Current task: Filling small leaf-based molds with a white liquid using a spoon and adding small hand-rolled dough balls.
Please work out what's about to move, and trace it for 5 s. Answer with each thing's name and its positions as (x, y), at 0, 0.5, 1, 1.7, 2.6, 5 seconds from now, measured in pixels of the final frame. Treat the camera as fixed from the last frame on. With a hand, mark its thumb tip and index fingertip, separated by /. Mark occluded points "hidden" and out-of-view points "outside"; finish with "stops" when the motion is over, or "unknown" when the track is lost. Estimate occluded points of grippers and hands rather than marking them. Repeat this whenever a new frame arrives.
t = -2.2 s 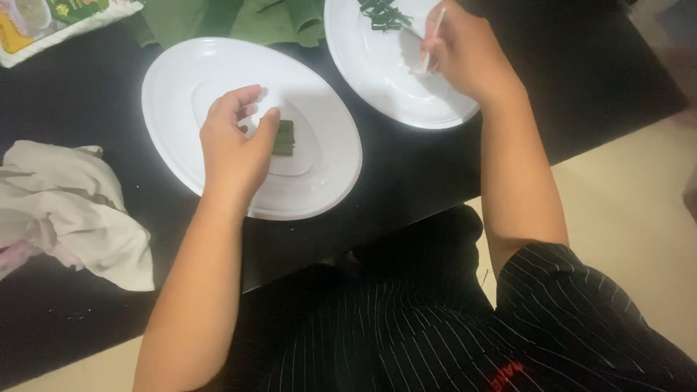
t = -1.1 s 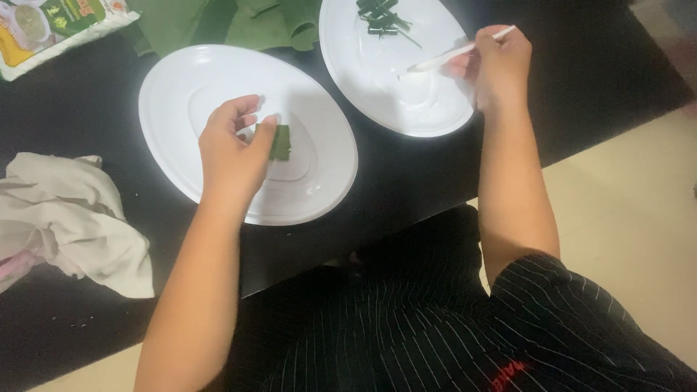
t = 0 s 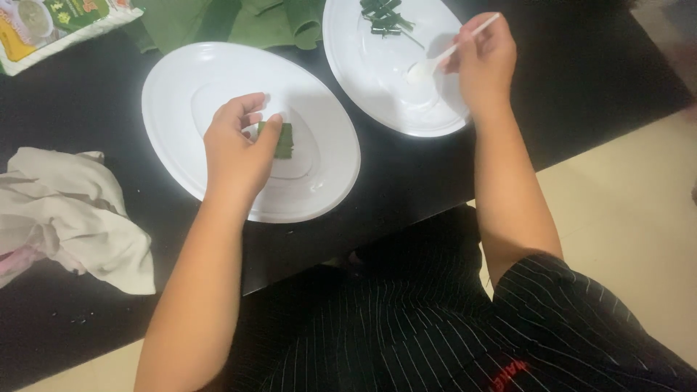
white plastic spoon: (451, 50) (437, 52) (440, 63) (439, 68) (264, 97) (389, 78)
left hand: (274, 119)/(267, 100) (275, 119)/(268, 99) (276, 120)/(269, 100) (276, 116)/(270, 100) (148, 110)/(217, 75) (175, 118)/(247, 77)
right hand: (469, 32)/(463, 33) (447, 40)/(443, 43) (449, 46)/(451, 48) (451, 55)/(456, 45) (295, 88)/(292, 93) (254, 127)/(237, 70)

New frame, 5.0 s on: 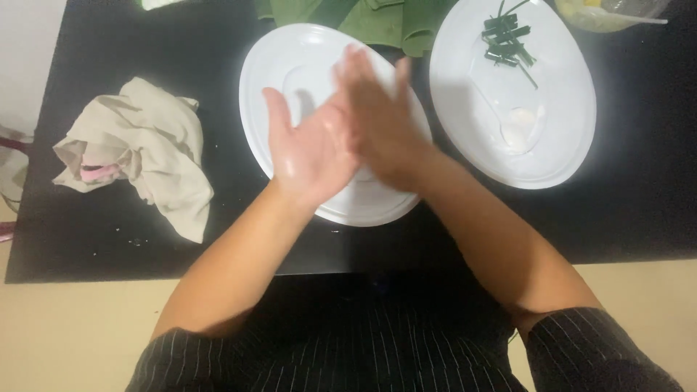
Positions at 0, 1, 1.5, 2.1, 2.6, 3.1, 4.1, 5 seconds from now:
small white dough ball: hidden hidden hidden hidden hidden hidden (321, 140) (344, 142)
left hand: (269, 91)/(349, 73) (289, 90)/(343, 69) (300, 98)/(388, 83) (300, 105)/(390, 101) (296, 103)/(389, 98) (305, 108)/(390, 107) (251, 91)/(336, 57) (342, 149)/(339, 108)
right hand: (338, 123)/(341, 63) (328, 129)/(320, 74) (372, 119)/(356, 64) (357, 130)/(341, 56) (357, 127)/(352, 58) (350, 169)/(341, 64) (336, 137)/(323, 142) (354, 143)/(352, 135)

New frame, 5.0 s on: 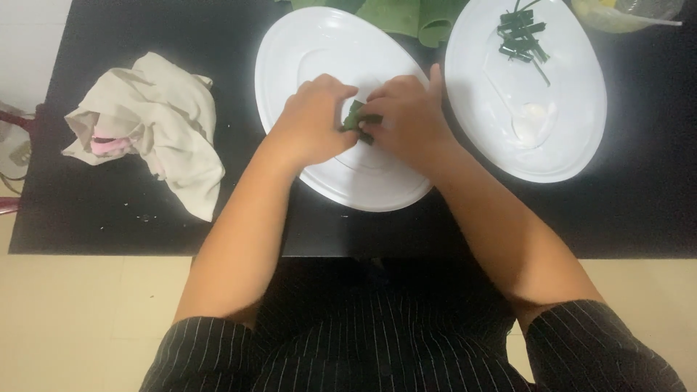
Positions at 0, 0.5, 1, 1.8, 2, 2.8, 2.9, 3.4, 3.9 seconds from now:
small green leaf square: (358, 122) (364, 124) (375, 120) (354, 88) (351, 85) (373, 91) (375, 91) (383, 92) (383, 97)
white plastic spoon: (507, 106) (507, 106) (507, 106) (506, 107) (513, 99) (426, 66) (428, 64) (432, 61) (421, 69)
small white dough ball: (357, 124) (366, 126) (376, 123) (357, 92) (354, 89) hidden hidden hidden hidden
left hand: (356, 131)/(354, 90) (349, 136)/(356, 102) (351, 101)/(351, 74) (339, 81)/(355, 76) (335, 79)/(352, 74) (356, 77)/(380, 71) (358, 78)/(382, 72) (353, 70)/(389, 70) (350, 67)/(389, 79)
right hand: (366, 127)/(365, 119) (388, 103)/(380, 108) (393, 110)/(388, 112) (493, 107)/(539, 98) (516, 92)/(531, 96) (415, 65)/(417, 77) (415, 64)/(419, 77) (416, 67)/(423, 73) (408, 76)/(414, 73)

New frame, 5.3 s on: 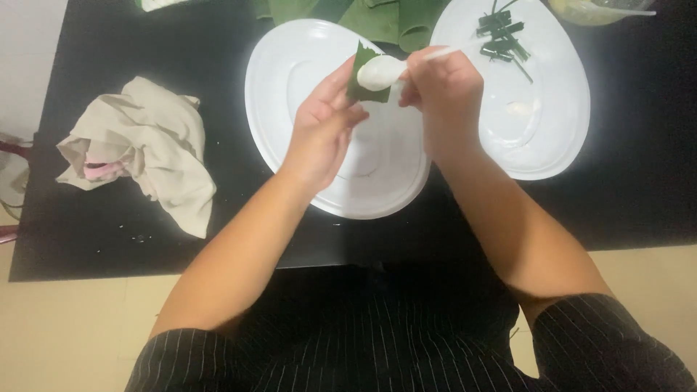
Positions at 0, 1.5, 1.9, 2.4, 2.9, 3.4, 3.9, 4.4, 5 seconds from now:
small green leaf square: (369, 75) (356, 81) (367, 95) (379, 98) (381, 95) (370, 89) (349, 75) (352, 74) (337, 84)
white plastic spoon: (408, 64) (423, 64) (425, 59) (418, 65) (426, 61) (413, 74) (414, 75) (403, 94) (409, 101)
small white dough ball: hidden (352, 83) (360, 98) (366, 99) (373, 100) (366, 88) (343, 75) (347, 74) (335, 84)
left hand: (359, 107)/(356, 57) (339, 90)/(348, 64) (340, 103)/(359, 75) (345, 98)/(367, 75) (356, 102)/(367, 72) (345, 99)/(354, 67) (328, 88)/(329, 60) (331, 90)/(330, 60) (319, 95)/(324, 72)
right hand: (414, 62)/(410, 76) (418, 70)/(418, 81) (419, 68)/(414, 75) (400, 68)/(407, 68) (411, 71)/(410, 73) (411, 63)/(416, 77) (405, 70)/(417, 73) (381, 86)/(396, 94) (390, 90)/(393, 96)

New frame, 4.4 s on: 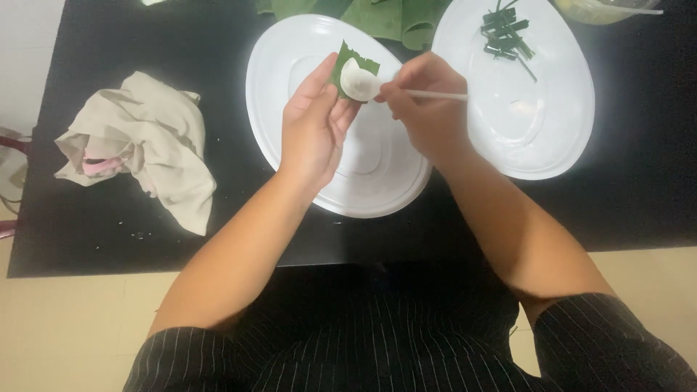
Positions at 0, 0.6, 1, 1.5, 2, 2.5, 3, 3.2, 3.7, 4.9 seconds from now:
small green leaf square: (354, 72) (339, 82) (340, 73) (346, 84) (354, 91) (355, 94) (354, 96) (350, 93) (355, 97) (356, 92)
white plastic spoon: (405, 93) (412, 99) (419, 78) (423, 70) (473, 124) (476, 117) stops
white plastic spoon: (623, 10) (623, 10) (623, 10) (623, 10) (623, 10) (623, 10) outside outside outside outside
small white dough ball: (348, 72) (337, 82) (337, 72) (344, 84) (351, 91) stops
left hand: (332, 88)/(332, 58) (320, 92)/(325, 69) (313, 78)/(324, 57) (325, 84)/(332, 67) (315, 85)/(342, 73) (305, 78)/(343, 78) (302, 77)/(344, 76) (298, 76)/(340, 75) (329, 93)/(347, 81) (338, 99)/(349, 77)
right hand: (383, 84)/(398, 92) (392, 88)/(395, 94) (403, 74)/(415, 74) (406, 64)/(420, 66) (496, 104)/(474, 112) (666, 12)/outside (630, 5)/outside (643, 4)/outside outside outside

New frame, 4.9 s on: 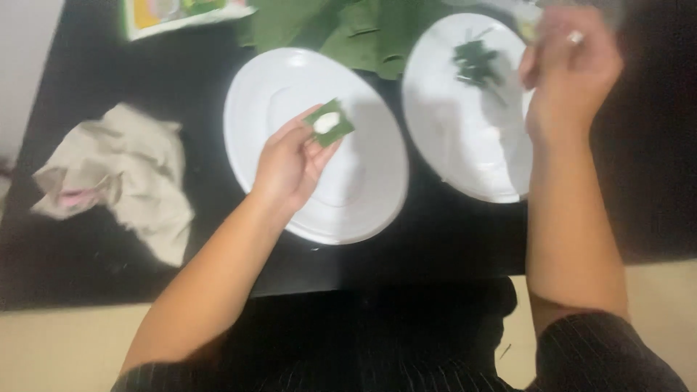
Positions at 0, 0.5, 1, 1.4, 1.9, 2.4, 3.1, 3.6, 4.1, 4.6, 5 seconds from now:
white plastic spoon: (541, 22) (576, 34) (567, 31) (565, 26) (555, 28) (559, 30) (432, 65) (376, 112) (378, 111) (455, 42) (576, 36)
right hand: (552, 28)/(544, 31) (600, 42)/(588, 32) (595, 41)/(577, 32) (592, 35)/(575, 27) (579, 34)/(563, 27) (589, 33)/(569, 28) (487, 49)/(469, 56) (430, 108)/(414, 107) (430, 108)/(416, 107) (523, 42)/(504, 45) (603, 31)/(594, 25)

